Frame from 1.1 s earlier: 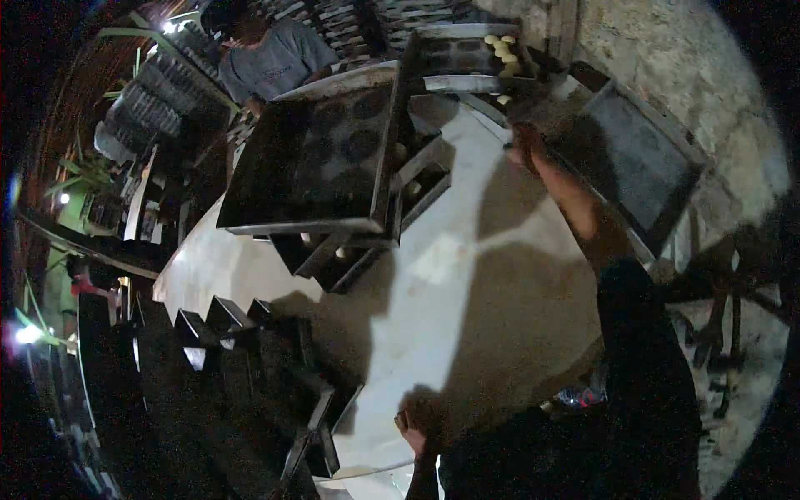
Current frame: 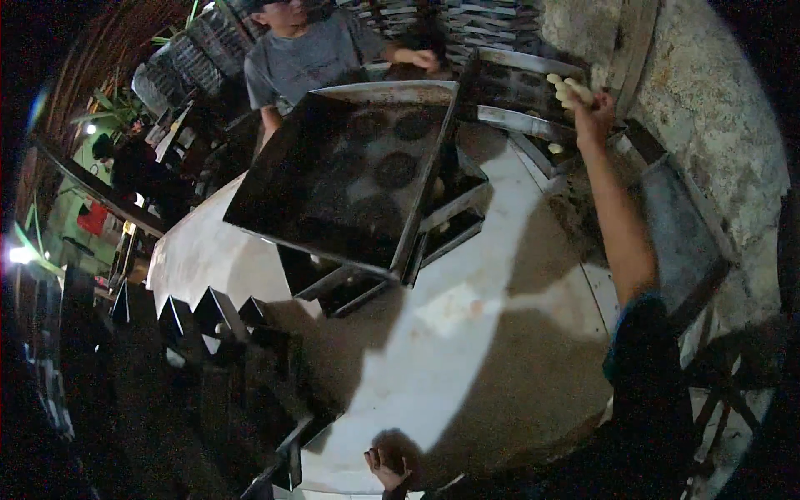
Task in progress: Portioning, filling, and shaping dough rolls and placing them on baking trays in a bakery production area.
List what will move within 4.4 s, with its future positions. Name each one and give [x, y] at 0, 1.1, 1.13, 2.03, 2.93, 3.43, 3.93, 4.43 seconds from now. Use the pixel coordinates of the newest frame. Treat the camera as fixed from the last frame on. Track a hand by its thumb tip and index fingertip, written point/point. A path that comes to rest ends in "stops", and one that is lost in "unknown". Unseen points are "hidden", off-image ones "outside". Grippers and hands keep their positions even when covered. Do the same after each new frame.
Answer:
pale dough piece: [584, 95] outside outside [168, 475] [172, 411] [157, 417] [149, 456] [146, 473]
left hand: [394, 456]/[384, 439] outside outside [165, 477]/[171, 475] [173, 416]/[177, 411] [159, 418]/[165, 418] [158, 463]/[150, 454] [151, 473]/[145, 465]
right hand: [576, 93]/[593, 91] outside outside [183, 436]/[184, 436] [199, 385]/[201, 376] [162, 420]/[158, 412] [154, 462]/[151, 454] [147, 473]/[143, 465]

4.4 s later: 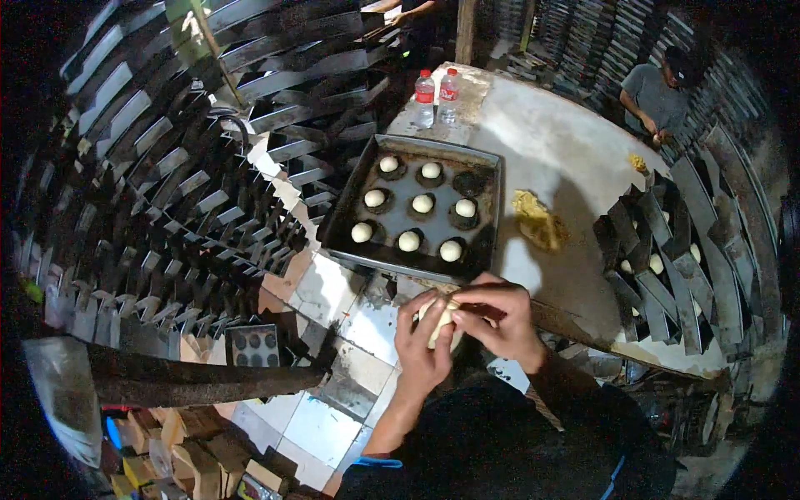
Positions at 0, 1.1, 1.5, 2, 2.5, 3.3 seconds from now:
pale dough piece: [438, 322] [451, 217] [465, 176] [458, 173] [467, 150] hidden
square metal baking tray with rows of dough balls: [420, 206] [420, 206] [420, 206] [420, 206] [434, 186] hidden
left hand: [455, 327]/[444, 301] [469, 225]/[471, 214] [415, 221]/[413, 209] [322, 239]/[310, 226] [425, 133]/[401, 120] unknown
right hand: [452, 324]/[452, 296] [494, 205]/[489, 191] [458, 193]/[462, 188] [483, 190]/[493, 174] [506, 250]/[510, 235] unknown

